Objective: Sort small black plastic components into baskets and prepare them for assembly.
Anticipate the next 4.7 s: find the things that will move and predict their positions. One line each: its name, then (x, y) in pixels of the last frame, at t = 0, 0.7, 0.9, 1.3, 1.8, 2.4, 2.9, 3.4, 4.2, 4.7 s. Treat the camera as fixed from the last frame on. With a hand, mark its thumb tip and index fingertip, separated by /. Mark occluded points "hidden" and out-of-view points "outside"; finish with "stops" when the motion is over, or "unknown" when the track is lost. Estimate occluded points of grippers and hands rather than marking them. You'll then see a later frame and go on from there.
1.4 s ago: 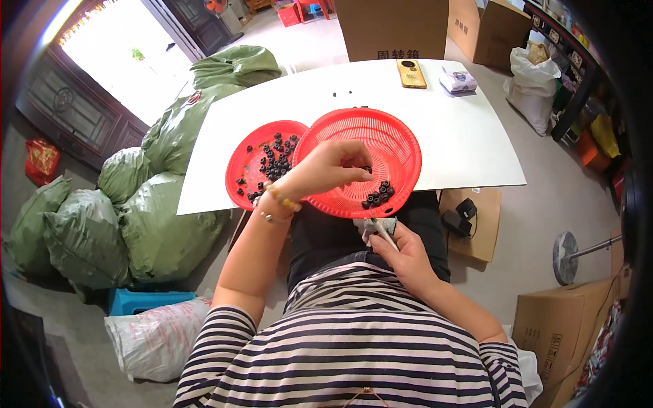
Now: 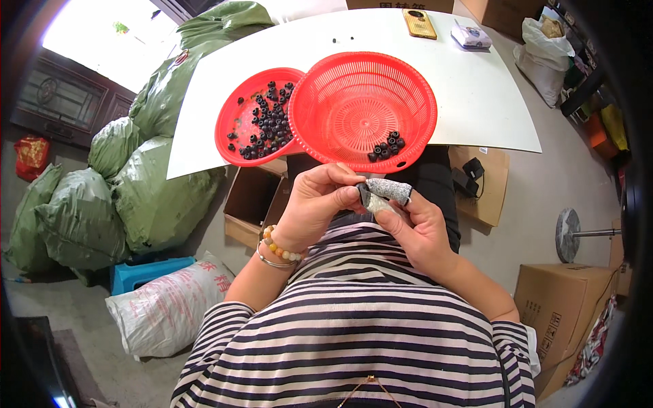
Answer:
small trimming knife with wrapped handle: (379, 205) (381, 201) (377, 205) (378, 205) (380, 193) (366, 202) (387, 192) (405, 169) (407, 167) (400, 182)
left hand: (355, 191)/(360, 182) (339, 176)/(348, 173) (343, 178)/(351, 177) (347, 180)/(353, 181) (271, 140)/(274, 144) (239, 130)/(237, 131) (388, 144)/(395, 131) (374, 161)/(376, 150) (381, 150)/(385, 149) (376, 193)/(382, 193)
right hand: (382, 216)/(373, 192) (386, 215)/(377, 186) (380, 217)/(374, 189) (382, 214)/(371, 189) (386, 201)/(374, 182) (372, 210)/(361, 194) (397, 197)/(383, 174) (411, 174)/(404, 157) (407, 179)/(404, 154) (391, 198)/(389, 166)

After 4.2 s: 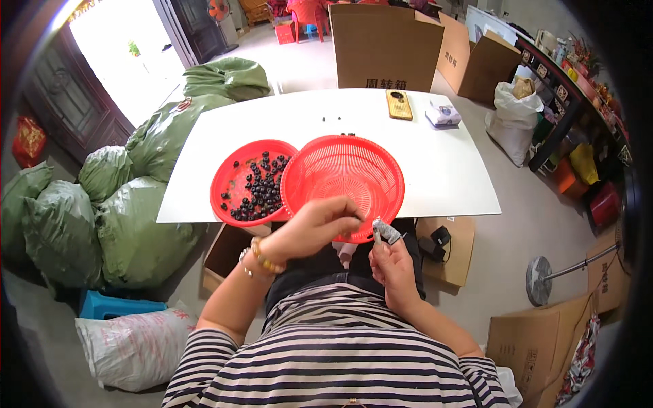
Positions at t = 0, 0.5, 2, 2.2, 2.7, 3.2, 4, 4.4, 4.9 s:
small trimming knife with wrapped handle: (377, 237) (371, 249) (352, 260) (353, 258) (356, 256) (354, 262) (352, 261) (362, 249) (341, 264)
small black plastic bead: hidden hidden (340, 245) (341, 246) (334, 243) (336, 247) (340, 254) (337, 251) (236, 191)
left hand: (357, 223)/(361, 222) (352, 257)/(356, 257) (332, 245)/(339, 239) (332, 245)/(340, 241) (322, 233)/(340, 245) (323, 236)/(340, 248) (329, 240)/(342, 254) (327, 234)/(337, 257) (232, 184)/(231, 199)
right hand: (377, 246)/(376, 226) (363, 261)/(362, 236) (358, 267)/(349, 252) (359, 265)/(349, 251) (363, 266)/(357, 243) (357, 269)/(351, 249) (358, 269)/(349, 253) (368, 254)/(357, 244) (348, 269)/(339, 261)

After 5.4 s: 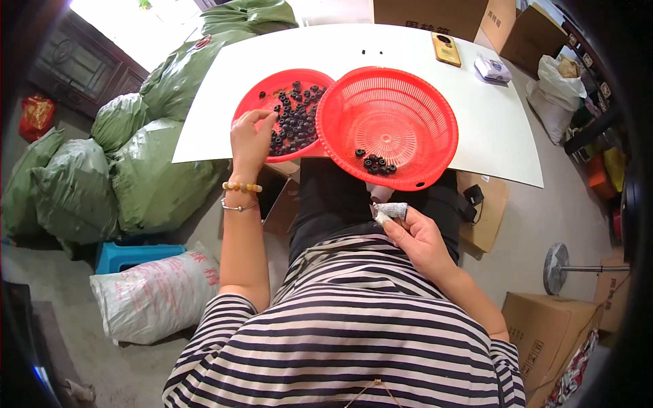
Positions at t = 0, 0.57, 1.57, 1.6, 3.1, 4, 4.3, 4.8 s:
small trimming knife with wrapped handle: (381, 216) (383, 215) (413, 204) (412, 205) (404, 210) (419, 204) (418, 200) (409, 214)
small black plastic bead: hidden hidden (389, 175) (390, 178) (393, 193) (402, 213) (399, 207) (393, 197)
left hand: (272, 116)/(271, 118) (360, 150)/(366, 149) (378, 150)/(389, 167) (381, 156)/(391, 174) (385, 192)/(388, 187) (396, 205)/(401, 207) (393, 194)/(398, 204) (381, 184)/(391, 193)
right hand: (388, 224)/(378, 213) (390, 222)/(377, 210) (412, 216)/(406, 194) (416, 216)/(410, 192) (408, 220)/(400, 201) (419, 212)/(407, 194) (425, 210)/(408, 198) (410, 225)/(408, 198)

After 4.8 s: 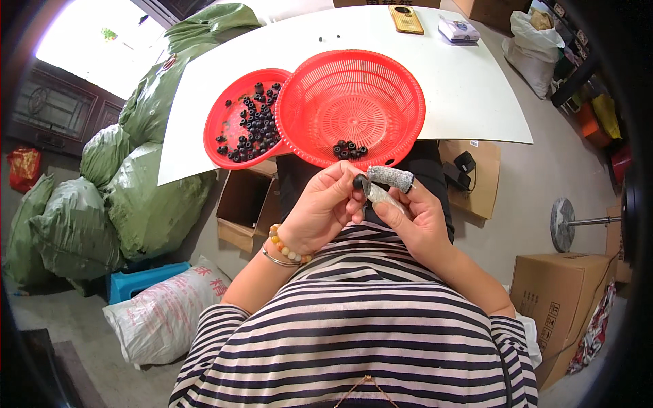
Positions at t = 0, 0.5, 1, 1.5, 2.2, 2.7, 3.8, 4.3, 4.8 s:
small trimming knife with wrapped handle: (380, 196) (375, 193) (376, 189) (365, 198) (369, 196) (377, 189) (402, 200) (373, 199) (372, 200)
small black plastic bead: (359, 182) (357, 180) (250, 131) hidden hidden hidden hidden hidden hidden
small black plastic bead: hidden hidden hidden hidden hidden (348, 126) (360, 182) stops
left hand: (345, 170)/(357, 177) (346, 172)/(356, 176) (239, 132)/(246, 131) (222, 137)/(220, 139) (348, 142)/(348, 136) (345, 119)/(346, 117) (353, 180)/(361, 168) (346, 181)/(354, 170) (346, 182)/(355, 173)
right hand: (382, 207)/(376, 179) (381, 206)/(371, 183) (381, 199)/(370, 180) (370, 207)/(361, 191) (374, 202)/(363, 187) (378, 201)/(368, 176) (402, 185)/(385, 185) (378, 211)/(368, 186) (378, 211)/(366, 188)

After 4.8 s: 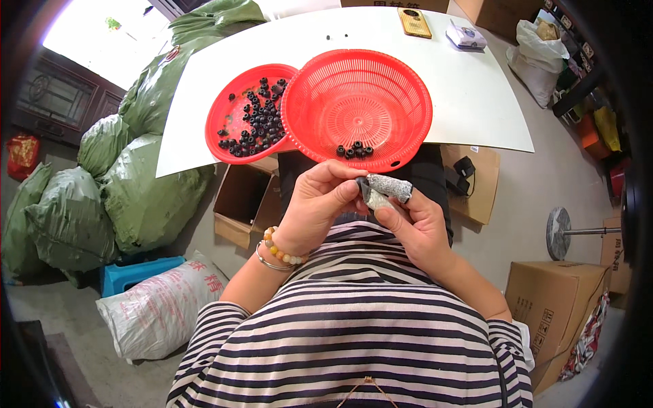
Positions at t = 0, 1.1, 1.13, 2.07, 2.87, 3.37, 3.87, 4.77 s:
small trimming knife with wrapped handle: (377, 201) (388, 183) (387, 182) (378, 198) (377, 197) (377, 196) (377, 195) (381, 192)
small black plastic bead: (361, 183) (373, 194) (374, 194) (361, 179) stops
left hand: (352, 182)/(361, 173) (365, 191)/(373, 183) (364, 191)/(372, 183) (353, 179)/(359, 170) (352, 179)/(359, 170) (352, 179)/(359, 170) (353, 179)/(360, 171) (342, 167)/(360, 184)
right hand: (384, 212)/(372, 188) (386, 189)/(372, 174) (386, 188)/(373, 175) (379, 208)/(371, 186) (381, 210)/(370, 187) unknown

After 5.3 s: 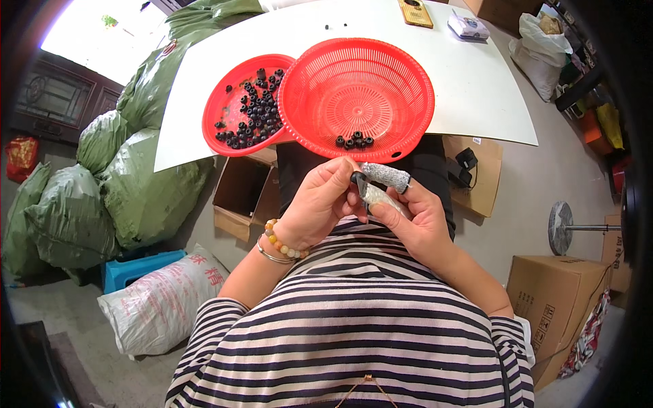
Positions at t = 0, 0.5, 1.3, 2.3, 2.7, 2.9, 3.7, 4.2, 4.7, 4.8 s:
small trimming knife with wrapped handle: (379, 198) (377, 187) (376, 182) (373, 189) (381, 185) (382, 178) (379, 185) (376, 200) stops
small black plastic bead: hidden hidden hidden hidden hidden hidden (339, 159) (353, 185) stops
left hand: (341, 160)/(357, 178) (348, 162)/(360, 181) (266, 118)/(272, 126) (356, 135)/(358, 130) (360, 136)/(355, 131) (366, 137)/(358, 131) (335, 158)/(348, 138) (344, 186)/(353, 174) stops
right hand: (380, 206)/(369, 179) (386, 195)/(373, 172) (378, 192)/(368, 175) (374, 201)/(364, 182) (376, 198)/(369, 169) (377, 192)/(371, 166) (382, 196)/(369, 180) (376, 214)/(368, 185) (375, 212)/(364, 188) (375, 212)/(363, 188)

